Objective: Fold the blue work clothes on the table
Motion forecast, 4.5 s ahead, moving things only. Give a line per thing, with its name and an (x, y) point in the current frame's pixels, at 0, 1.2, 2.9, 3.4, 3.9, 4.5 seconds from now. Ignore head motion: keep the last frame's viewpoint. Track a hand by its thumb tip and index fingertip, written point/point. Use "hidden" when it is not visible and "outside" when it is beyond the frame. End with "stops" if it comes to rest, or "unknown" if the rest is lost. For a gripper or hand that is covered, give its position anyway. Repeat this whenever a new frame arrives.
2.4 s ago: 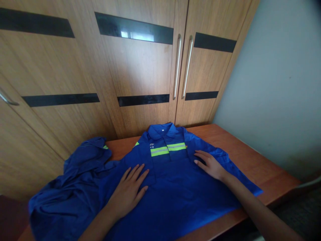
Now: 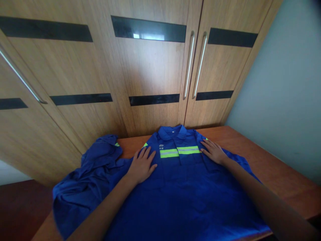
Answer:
bright blue work shirt with reflective stripes: (183, 184) (183, 184) (183, 178) (182, 171) (182, 181) (181, 181)
left hand: (157, 164)/(157, 153) (141, 202)/(147, 191) (155, 140)/(155, 139) (147, 145)/(153, 145) (148, 186)/(159, 182) (155, 179)/(166, 174)
right hand: (203, 149)/(201, 144) (224, 182)/(217, 172) (198, 138)/(196, 137) (210, 137)/(210, 136) (227, 170)/(213, 161) (233, 155)/(231, 148)

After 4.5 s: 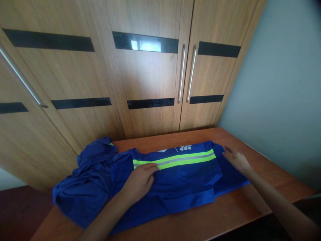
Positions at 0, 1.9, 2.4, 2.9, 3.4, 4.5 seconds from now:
bright blue work shirt with reflective stripes: (176, 179) (174, 178) (170, 183) (175, 188) (174, 186) (167, 187)
left hand: (151, 176)/(161, 171) (164, 149)/(171, 150) (153, 165)/(155, 161) (160, 171)/(163, 167) (158, 168)/(162, 166) (154, 174)/(153, 170)

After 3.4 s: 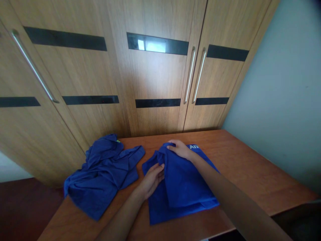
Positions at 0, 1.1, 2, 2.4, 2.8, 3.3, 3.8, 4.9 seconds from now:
bright blue work shirt with reflective stripes: (183, 182) (177, 182) (179, 184) (186, 174) (206, 154) (213, 148) (215, 146) (219, 147)
left hand: (166, 165)/(168, 164) (162, 171)/(160, 167) (166, 180)/(167, 164) (166, 183)/(168, 166) (167, 185)/(166, 171) (167, 184)/(166, 171) (167, 185)/(166, 172) (121, 164)/(115, 158)
right hand: (167, 147)/(165, 148) (183, 164)/(184, 152) (178, 174)/(177, 162) (193, 164)/(191, 154) (213, 147)/(208, 142) (196, 147)/(201, 141) (199, 144)/(204, 139) (174, 163)/(173, 155)

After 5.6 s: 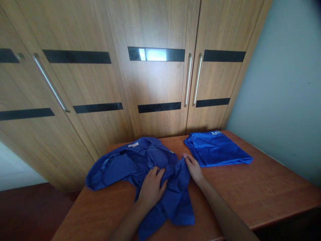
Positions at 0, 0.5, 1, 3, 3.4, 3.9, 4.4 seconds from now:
dark blue button-up work shirt: (153, 174) (167, 176) (166, 177) (168, 171) (169, 175) (157, 181) (160, 180)
left hand: (165, 181)/(166, 171) (156, 170)/(158, 163) (122, 160)/(117, 157) (135, 141)/(134, 138) (129, 197)/(129, 183) unknown
right hand: (185, 156)/(181, 154) (186, 161)/(184, 157) (189, 153)/(189, 147) (187, 128)/(188, 126) (218, 182)/(215, 171) (241, 173)/(235, 173) (202, 199)/(189, 181)

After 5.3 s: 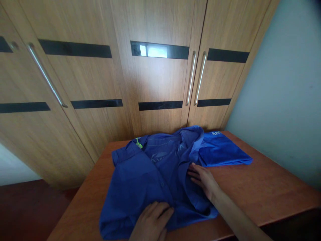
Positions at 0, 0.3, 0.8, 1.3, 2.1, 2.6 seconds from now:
left hand: (155, 230)/(175, 212) (167, 226)/(180, 223) (169, 231)/(183, 229) (176, 239)/(185, 228) (141, 134)/(140, 136) (144, 131)/(145, 129)
right hand: (192, 164)/(190, 166) (191, 167)/(192, 163) (200, 168)/(188, 163) (184, 219)/(176, 210) (169, 161)/(168, 155) (152, 142)/(147, 149)

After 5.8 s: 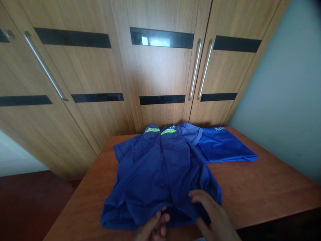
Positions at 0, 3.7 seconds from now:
right hand: (204, 221)/(190, 203) (169, 194)/(168, 195)

